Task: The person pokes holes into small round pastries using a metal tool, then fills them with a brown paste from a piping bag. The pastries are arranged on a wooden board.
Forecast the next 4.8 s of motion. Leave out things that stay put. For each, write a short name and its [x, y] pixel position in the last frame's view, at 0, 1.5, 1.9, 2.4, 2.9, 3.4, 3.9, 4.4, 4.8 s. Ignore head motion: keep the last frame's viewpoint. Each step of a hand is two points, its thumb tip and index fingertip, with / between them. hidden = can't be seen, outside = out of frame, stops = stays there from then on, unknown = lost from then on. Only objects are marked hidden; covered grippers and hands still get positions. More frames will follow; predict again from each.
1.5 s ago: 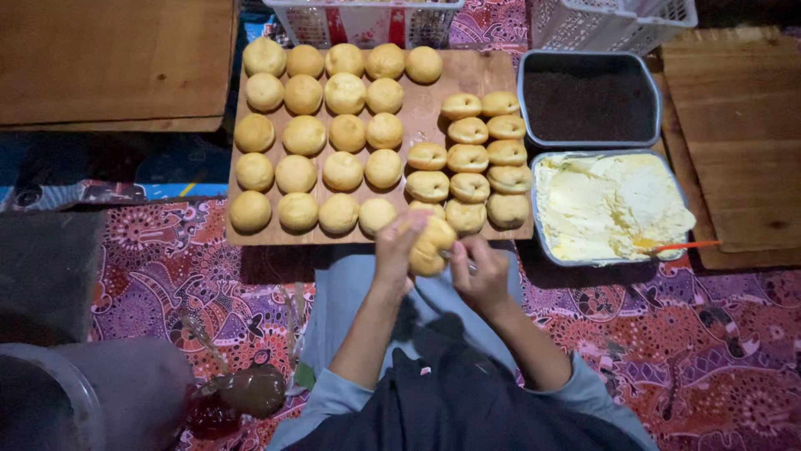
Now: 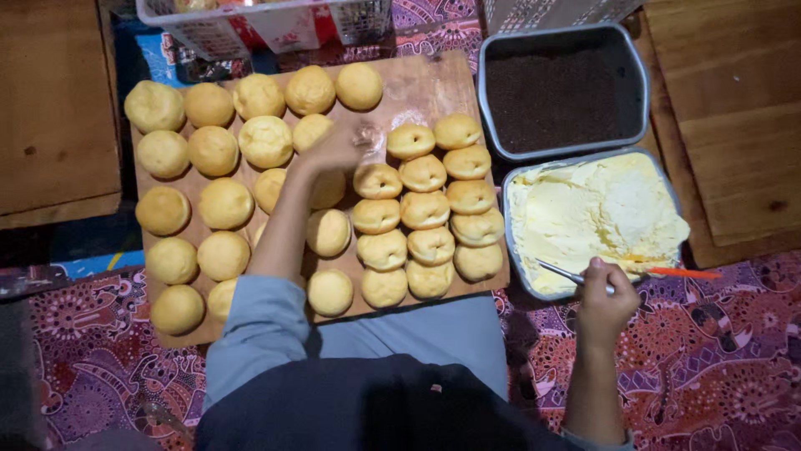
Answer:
metal poking tool: [569, 276] hidden hidden [539, 285] [543, 315] [537, 346] [503, 357] [384, 386] [416, 377]
round golden pastry: [359, 86] [409, 381] [400, 340] [371, 156] [367, 161] [363, 152] stops
round golden pastry: [329, 292] [329, 292] [329, 292] [329, 292] [329, 292] [329, 292] [334, 288] [341, 344] [376, 367]
left hand: [369, 148]/[375, 129] [397, 357]/[411, 342] [419, 351]/[405, 310] [362, 167]/[374, 136] [321, 215]/[316, 204] [367, 151]/[344, 141] [325, 278]/[302, 272] [305, 345]/[323, 333] [362, 363]/[369, 347]
right hand: [596, 259]/[584, 272] [420, 369]/[422, 371] [423, 325]/[428, 329] [568, 270]/[559, 284] [567, 303]/[558, 317] [562, 333]/[556, 343] [520, 340]/[514, 355] [394, 388]/[398, 382] [387, 377]/[392, 376]

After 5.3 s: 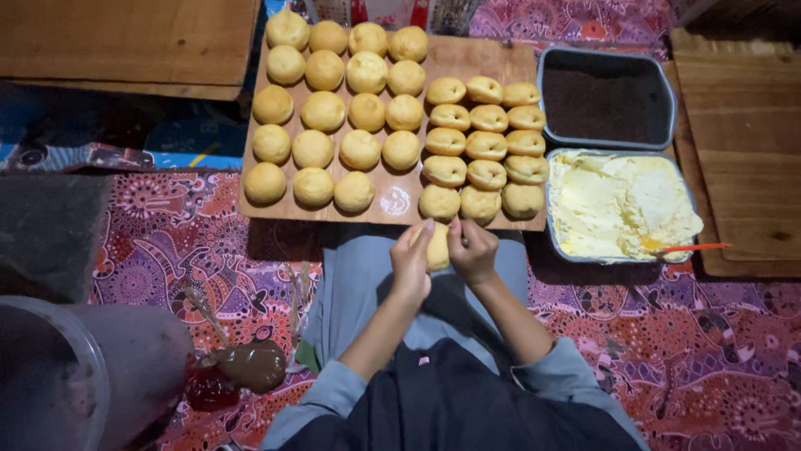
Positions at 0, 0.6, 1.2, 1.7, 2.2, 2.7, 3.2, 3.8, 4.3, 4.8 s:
metal poking tool: [507, 246] [544, 248] [465, 216] [488, 216] [511, 217] [532, 218] [572, 246] [477, 204] hidden hidden
round golden pastry: [436, 246] [406, 204] [401, 205] stops
round golden pastry: [400, 150] [400, 150] [404, 202] [416, 244] [428, 222] [414, 176] stops
round golden pastry: [404, 113] [404, 113] [404, 113] [404, 113] [404, 113] [404, 113] [404, 113] [415, 170] [436, 242] [443, 235]
left hand: [429, 225]/[432, 220] [408, 207]/[415, 182] [382, 182]/[395, 176] [420, 226]/[425, 217] [445, 238]/[429, 204] [408, 193]/[426, 166] [418, 153]/[411, 134] [397, 153]/[404, 144] [449, 220]/[456, 213] [436, 213]/[443, 207]
right hand: [453, 222]/[455, 229] [564, 231]/[559, 239] [476, 214]/[475, 217] [439, 231]/[443, 242] [444, 206]/[452, 220] [550, 201]/[548, 212] [591, 236]/[585, 245] [489, 206]/[488, 207] [462, 226]/[465, 233] [464, 209]/[466, 223]

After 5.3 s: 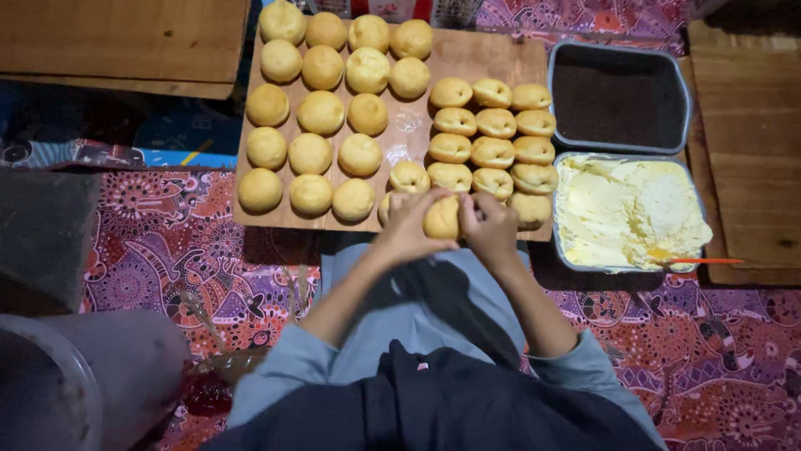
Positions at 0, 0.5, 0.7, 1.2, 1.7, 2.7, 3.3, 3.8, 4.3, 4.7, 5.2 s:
metal poking tool: hidden [566, 223] [580, 243] [506, 186] hidden hidden [638, 210] [567, 202] [471, 208] hidden hidden
round golden pastry: [443, 218] [419, 149] [411, 145] stops
round golden pastry: [409, 78] [409, 78] [409, 78] [421, 120] [453, 234] [469, 182] [423, 122] [416, 114] stops
round golden pastry: [412, 40] [412, 40] [412, 40] [412, 40] [412, 40] [412, 40] [412, 40] [448, 58] [435, 198] [451, 243] [459, 187]
left hand: [449, 251]/[442, 198] [408, 160]/[428, 140] [416, 75]/[404, 68] [404, 98]/[408, 89] [457, 203]/[463, 200] [486, 203]/[475, 167] [421, 105]/[422, 97] [449, 69]/[437, 43] [418, 177]/[424, 166] [444, 208]/[452, 204] [470, 219]/[473, 170]
right hand: [463, 196]/[467, 205] [589, 209]/[581, 219] [602, 230]/[593, 243] [520, 191]/[521, 190] [478, 223]/[483, 229] [486, 162]/[488, 172] [668, 197]/[655, 214] [583, 190]/[580, 196] [486, 199]/[489, 206] [478, 221]/[479, 231] [475, 172]/[483, 181]

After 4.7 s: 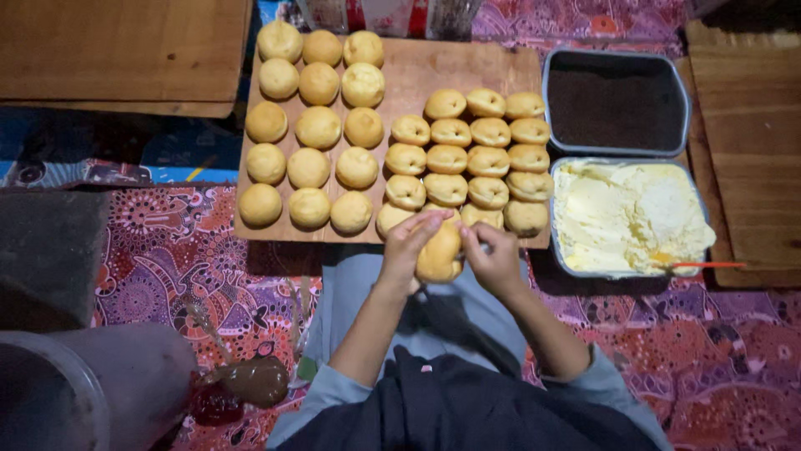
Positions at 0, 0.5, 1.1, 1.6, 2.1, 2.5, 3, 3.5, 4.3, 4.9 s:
metal poking tool: hidden hidden hidden [517, 233] [402, 268] hidden hidden hidden [466, 250] hidden
round golden pastry: [439, 251] [446, 198] [412, 94] [402, 93] stops
round golden pastry: [350, 212] [350, 212] [350, 212] [355, 209] [365, 259] [386, 286] [391, 273] [376, 255] [348, 217] [348, 217]
round golden pastry: [357, 168] [357, 168] [357, 168] [357, 168] [357, 168] [357, 168] [357, 168] [357, 168] [364, 156] [376, 274]
left hand: [432, 217]/[441, 212] [458, 226]/[460, 179] [410, 92]/[422, 78] [367, 212]/[339, 194] [338, 247]/[353, 236] [380, 270]/[386, 264] [377, 257]/[382, 250] [379, 277]/[376, 236] [370, 175]/[349, 143] [370, 255]/[377, 245]
right hand: [465, 228]/[467, 238] [461, 181]/[469, 189] [596, 167]/[589, 181] [537, 217]/[531, 228] [418, 266]/[421, 265] [396, 273]/[405, 282] [397, 255]/[398, 265] [386, 240]/[396, 249] [485, 239]/[482, 246] [390, 269]/[398, 274]

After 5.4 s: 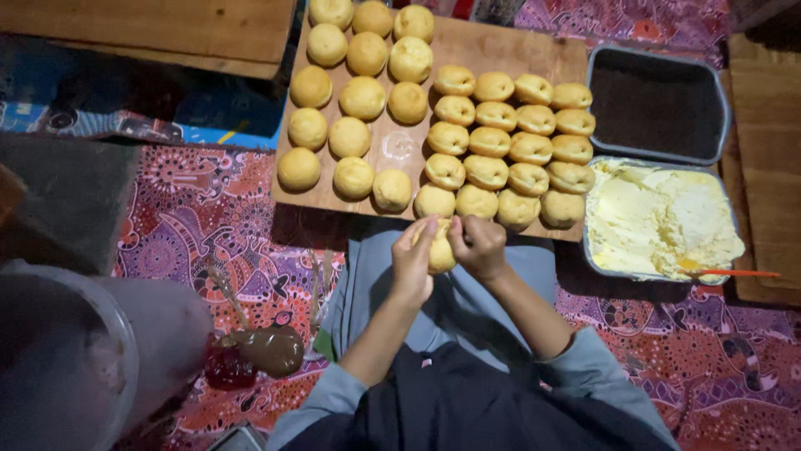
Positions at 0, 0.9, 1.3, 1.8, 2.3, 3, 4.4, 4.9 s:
metal poking tool: hidden [550, 221] [522, 213] [473, 207] hidden hidden [495, 175] [435, 169]
round golden pastry: [439, 248] [412, 156] stops
round golden pastry: [407, 101] [407, 101] [416, 100] [431, 197] [464, 237] [445, 231] [414, 127] [414, 127]
pale round pastry: [411, 59] [411, 59] [411, 59] [411, 59] [411, 59] [411, 59] [431, 75] [393, 171]
left hand: [440, 221]/[441, 212] [402, 160]/[409, 135] [423, 106]/[403, 80] [399, 172]/[420, 162] [443, 209]/[461, 207] [429, 207]/[438, 203] [428, 91]/[423, 59] [366, 146]/[383, 139]
right hand: [452, 217]/[461, 232] [573, 207]/[566, 221] [539, 201]/[534, 210] [489, 207]/[491, 208] [491, 227]/[491, 235] [464, 209]/[467, 221] [513, 161]/[510, 172] [447, 167]/[453, 170]

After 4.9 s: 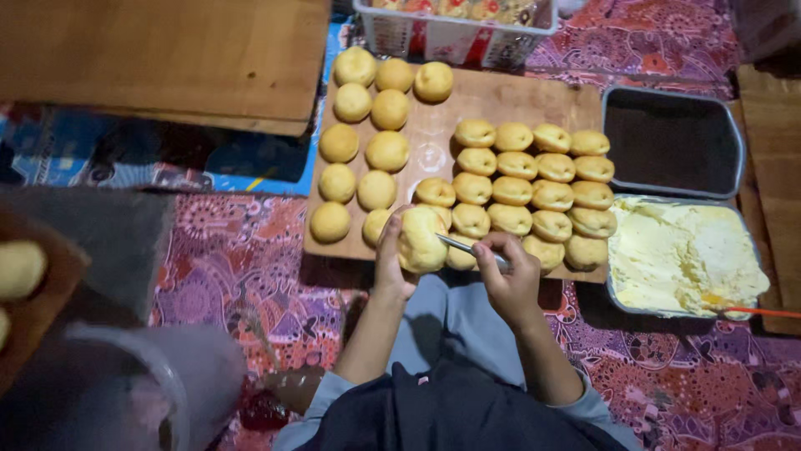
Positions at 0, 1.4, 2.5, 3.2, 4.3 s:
metal poking tool: [466, 248] hidden hidden hidden [503, 364]
pale round pastry: [421, 239] [454, 332] [452, 320] [450, 311] [448, 339]
left hand: [395, 220]/[410, 209] [444, 300]/[456, 281] [439, 290]/[450, 274] [468, 346]/[436, 271] [442, 377]/[444, 293]
right hand: [478, 247]/[483, 248] [473, 359]/[480, 349] [469, 341]/[475, 327] [468, 321]/[473, 306] [529, 392]/[521, 376]

